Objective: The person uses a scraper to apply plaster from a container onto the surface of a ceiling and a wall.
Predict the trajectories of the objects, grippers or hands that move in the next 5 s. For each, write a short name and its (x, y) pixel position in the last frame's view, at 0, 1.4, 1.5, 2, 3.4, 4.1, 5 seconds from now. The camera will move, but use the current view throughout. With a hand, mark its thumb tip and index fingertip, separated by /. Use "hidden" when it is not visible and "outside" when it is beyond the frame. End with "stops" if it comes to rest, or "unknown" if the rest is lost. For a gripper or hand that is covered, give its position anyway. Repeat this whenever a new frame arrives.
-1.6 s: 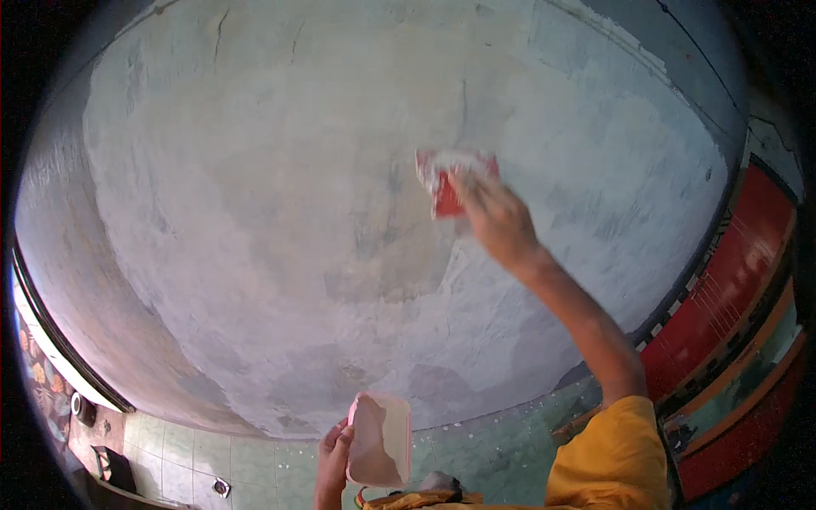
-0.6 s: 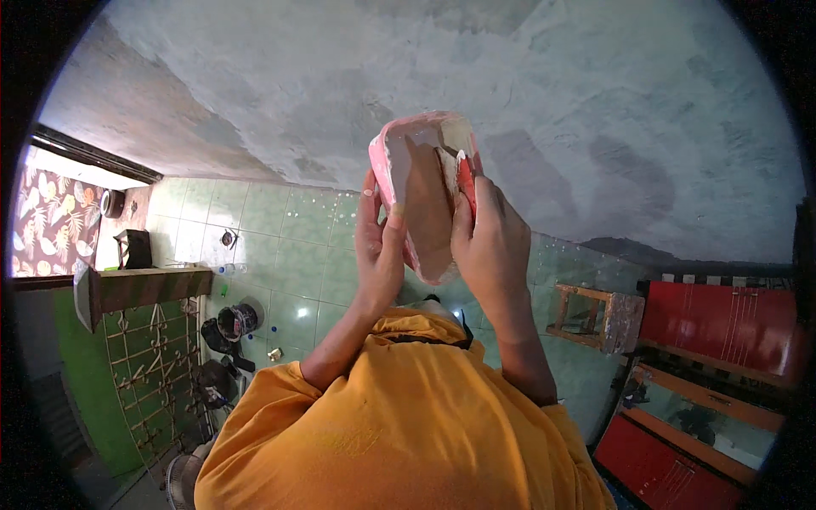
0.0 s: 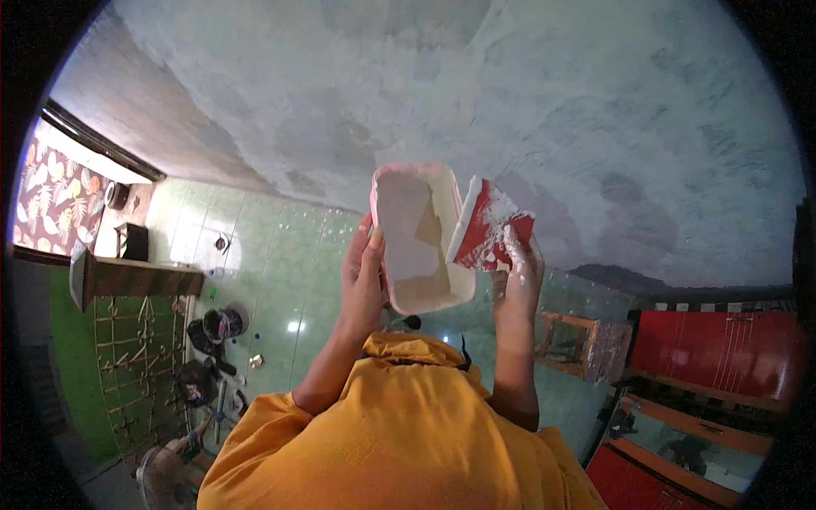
red plastic scraper: (492, 227) hidden outside hidden (485, 181) (465, 193) (446, 217)
pink rectangular plaster container: (420, 238) (371, 193) (372, 193) (368, 203) (366, 197) (365, 217) (379, 208)
left hand: (373, 232)/(377, 212) (325, 183)/(341, 171) (325, 184)/(341, 172) (321, 196)/(334, 179) (316, 188)/(332, 175) (313, 198)/(333, 183) (403, 168)/(387, 154)

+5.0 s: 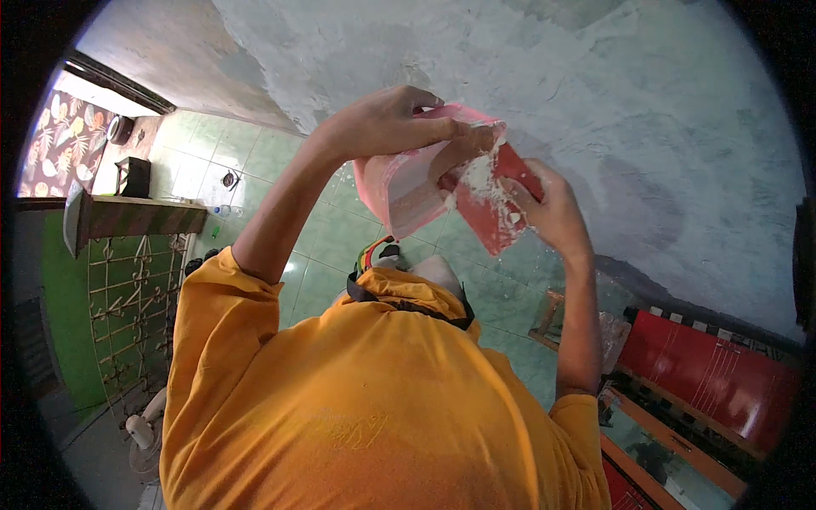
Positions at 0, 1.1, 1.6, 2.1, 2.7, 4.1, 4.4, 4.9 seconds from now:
red plastic scraper: (491, 194) hidden (662, 32) (633, 31) hidden hidden (689, 2) hidden
left hand: (459, 133)/(436, 110) (380, 120)/(404, 122) (375, 130)/(398, 128) (369, 137)/(391, 134) (370, 134)/(394, 133) (374, 138)/(394, 132) (368, 147)/(385, 142) (372, 146)/(391, 142)

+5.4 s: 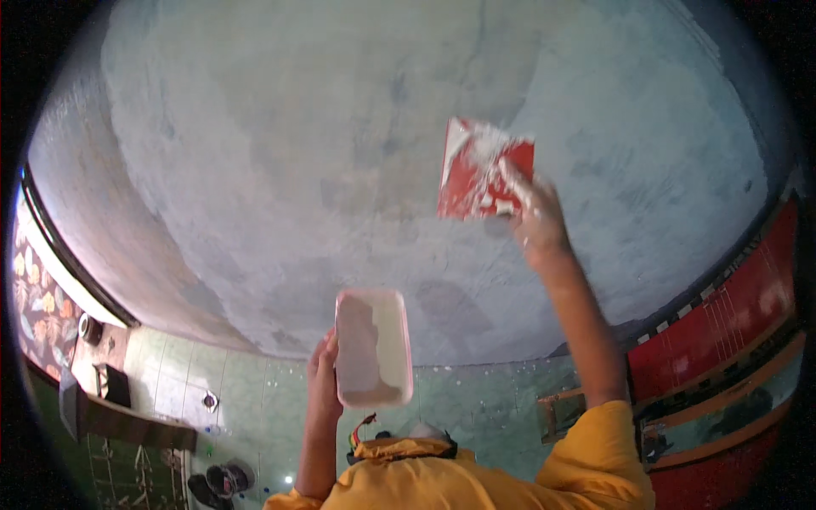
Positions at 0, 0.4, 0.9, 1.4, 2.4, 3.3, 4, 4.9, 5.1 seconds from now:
red plastic scraper: (482, 170) (456, 287) (428, 327) (504, 294) (474, 396) (598, 10) outside (491, 53) (492, 40)
pink rectangular plaster container: (374, 348) (372, 327) (384, 334) (428, 349) (438, 368) (398, 353) (372, 351) (380, 361) (379, 361)
left hand: (331, 338)/(343, 326) (319, 326)/(338, 312) (335, 334)/(348, 320) (389, 336)/(385, 319) (444, 337)/(422, 340) (364, 336)/(371, 329) (344, 331)/(349, 325) (350, 339)/(356, 335) (349, 340)/(356, 336)
right hand: (507, 159)/(493, 162) (469, 302)/(461, 286) (414, 345)/(420, 311) (520, 297)/(518, 287) (479, 379)/(470, 372) (601, 27)/(604, 5) (538, 1)/outside (511, 65)/(492, 32) (520, 58)/(501, 29)

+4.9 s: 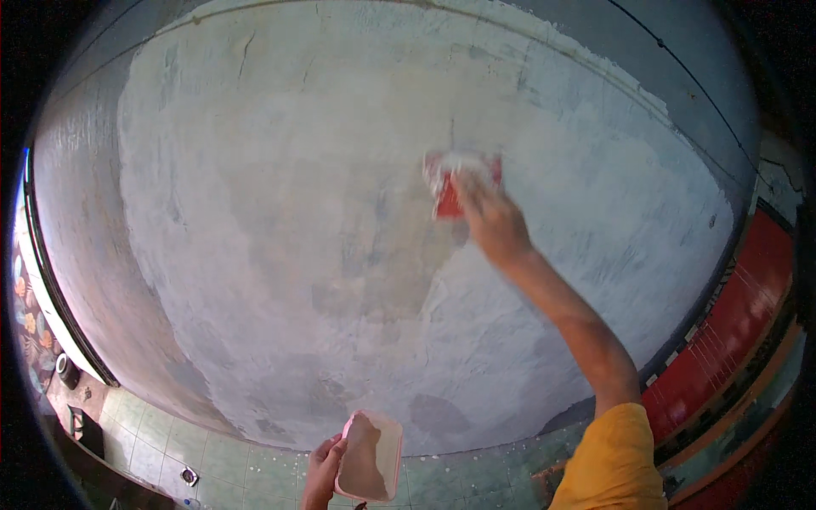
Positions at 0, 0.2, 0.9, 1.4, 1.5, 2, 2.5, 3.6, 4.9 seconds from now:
red plastic scraper: (459, 181) (460, 170) (462, 137) (427, 159) (423, 199) (409, 398) (419, 431) (531, 323) (455, 159)
pink rectangular plaster container: (369, 456) (367, 457) (368, 457) (367, 457) (366, 458) (364, 427) (396, 446) (445, 462) (380, 435)
left hand: (340, 438)/(345, 434) (339, 438)/(345, 435) (341, 438)/(344, 434) (338, 440)/(342, 435) (337, 440)/(343, 436) (328, 423)/(329, 410) (378, 453)/(353, 432) (411, 473)/(408, 457) (342, 437)/(348, 425)
right hand: (477, 190)/(460, 161) (484, 185)/(468, 159) (480, 144)/(477, 127) (444, 173)/(442, 155) (442, 207)/(430, 190) (423, 392)/(416, 387) (425, 436)/(427, 423) (549, 328)/(541, 317) (474, 167)/(471, 156)

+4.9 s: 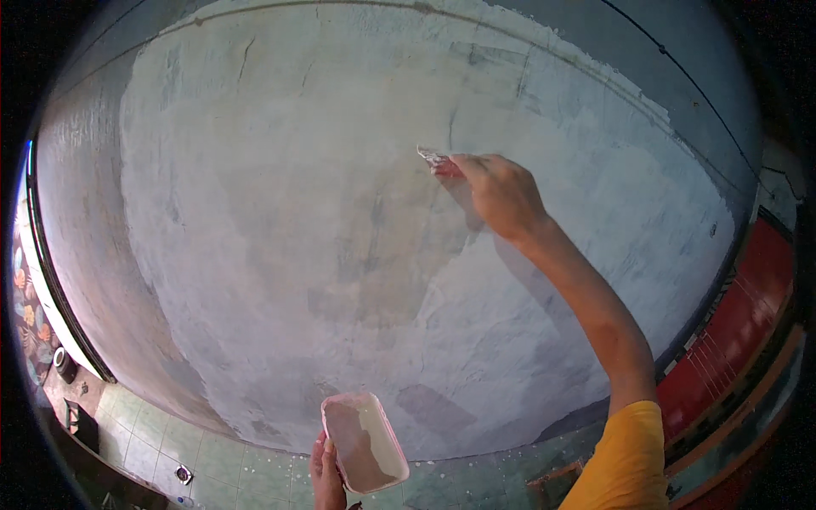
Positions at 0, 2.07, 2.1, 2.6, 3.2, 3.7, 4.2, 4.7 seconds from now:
red plastic scraper: (441, 162) (497, 39) (489, 45) (493, 39) (523, 41) (444, 327) (471, 408) (476, 456)
pink rectangular plaster container: (365, 441) (368, 439) (366, 439) (363, 438) (360, 439) (364, 440) (384, 442) (445, 464)
left hand: (326, 441)/(333, 429) (327, 438)/(335, 424) (327, 438)/(334, 424) (323, 438)/(329, 425) (324, 437)/(330, 424) (327, 432)/(330, 420) (346, 436)/(345, 423) (405, 465)/(411, 452)
right hand: (461, 170)/(458, 159) (512, 60)/(505, 46) (505, 58)/(498, 44) (500, 58)/(501, 50) (534, 56)/(529, 47) (454, 325)/(451, 320) (484, 416)/(474, 411) (467, 452)/(461, 438)

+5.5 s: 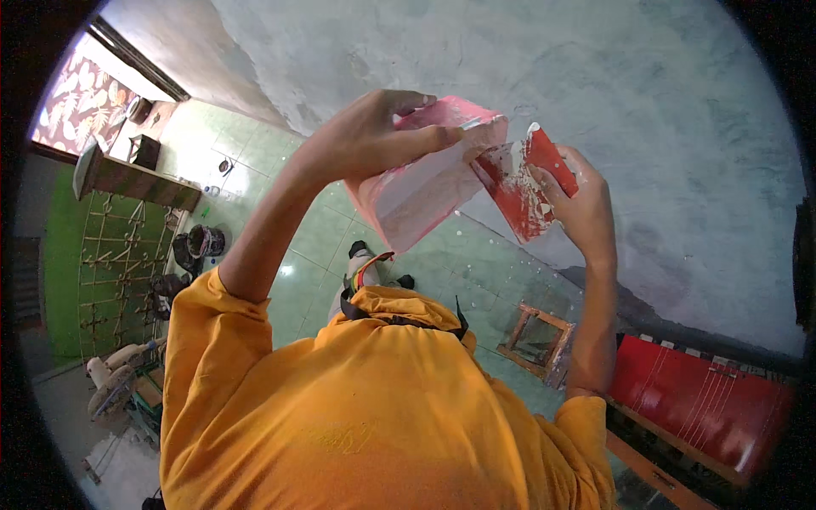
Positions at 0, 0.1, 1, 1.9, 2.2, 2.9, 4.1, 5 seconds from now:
red plastic scraper: (523, 182) (502, 187) (415, 195) hidden hidden hidden hidden (555, 9)
pink rectangular plaster container: (427, 176) (421, 174) (383, 136) (381, 104) (384, 113) (384, 133) (379, 142) (368, 140)
left hand: (451, 134)/(427, 100) (456, 137)/(432, 108) (376, 95)/(376, 111) (351, 72)/(370, 80) (357, 81)/(373, 89) (358, 99)/(374, 105) (356, 106)/(372, 111) (341, 111)/(356, 114)
right hand: (534, 167)/(544, 148) (513, 173)/(518, 156) (429, 177)/(420, 175) unknown

